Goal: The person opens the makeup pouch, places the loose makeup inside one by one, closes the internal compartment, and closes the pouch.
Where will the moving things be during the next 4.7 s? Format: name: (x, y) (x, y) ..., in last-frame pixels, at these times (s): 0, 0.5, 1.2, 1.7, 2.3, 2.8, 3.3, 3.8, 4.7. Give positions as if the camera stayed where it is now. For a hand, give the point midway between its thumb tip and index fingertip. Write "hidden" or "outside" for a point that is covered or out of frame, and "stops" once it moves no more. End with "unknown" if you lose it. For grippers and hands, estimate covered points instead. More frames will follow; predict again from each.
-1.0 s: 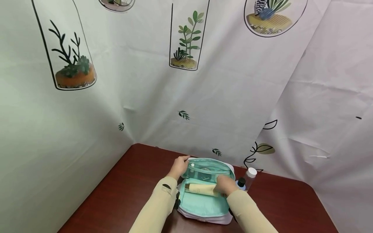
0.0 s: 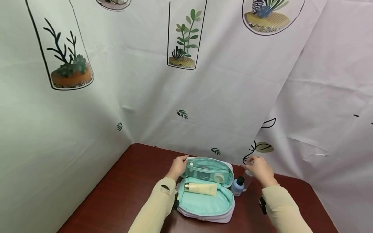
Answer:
clear bottle with white cap: (248, 179) (248, 178) (248, 160) (210, 176) (195, 190) (197, 196) stops
right hand: (245, 169) (247, 172) (246, 150) (213, 174) (200, 191) (205, 199) (207, 197) (239, 180) (241, 180)

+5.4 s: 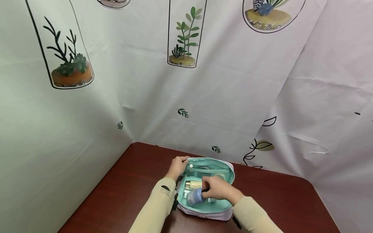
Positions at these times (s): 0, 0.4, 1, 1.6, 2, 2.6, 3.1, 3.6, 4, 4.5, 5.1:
blue bottle with black cap: (197, 196) (197, 203) (205, 207) stops
left hand: (187, 160) (187, 160) (187, 161) (193, 156) (227, 179) (230, 181) (224, 181) (213, 180) (197, 177) (189, 175) (189, 172)
right hand: (203, 195) (204, 207) (212, 194) (231, 171) stops

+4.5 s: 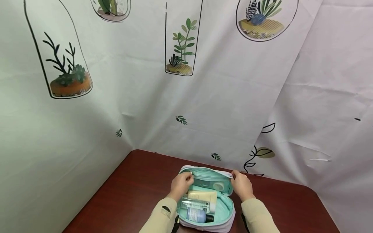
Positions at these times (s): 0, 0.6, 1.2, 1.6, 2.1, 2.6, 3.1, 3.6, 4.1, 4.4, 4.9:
left hand: (187, 182) (187, 179) (178, 177) (178, 176) (178, 178) (176, 174) (175, 193) (195, 193) (198, 199) stops
right hand: (231, 181) (231, 180) (231, 180) (231, 180) (230, 192) (233, 184) (233, 203) (231, 205) (225, 195) (227, 196) (228, 192)

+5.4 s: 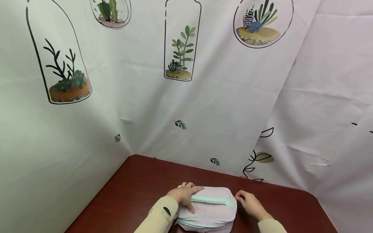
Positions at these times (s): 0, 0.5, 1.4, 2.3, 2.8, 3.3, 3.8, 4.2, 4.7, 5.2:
lilac makeup pouch with mint lining: (206, 209) (207, 207) (206, 202) (207, 203) (205, 203) (204, 203) (206, 204) (206, 203) (204, 200) (202, 199)
left hand: (197, 203) (197, 201) (197, 196) (198, 196) (197, 189) (203, 204) (206, 202) (204, 198) (201, 194) (203, 190)
right hand: (236, 202) (237, 203) (232, 202) (222, 208) (223, 208) (223, 208) (226, 209) (230, 211) stops

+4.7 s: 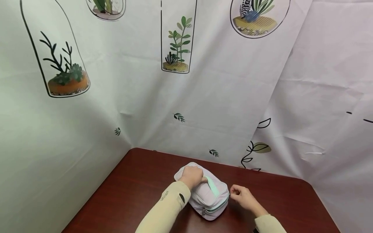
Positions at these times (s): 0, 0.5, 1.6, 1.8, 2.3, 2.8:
left hand: (200, 184) (202, 181) (203, 175) (203, 176) (198, 179) unknown
right hand: (229, 199) (230, 198) (226, 205) (224, 205) (225, 211) unknown

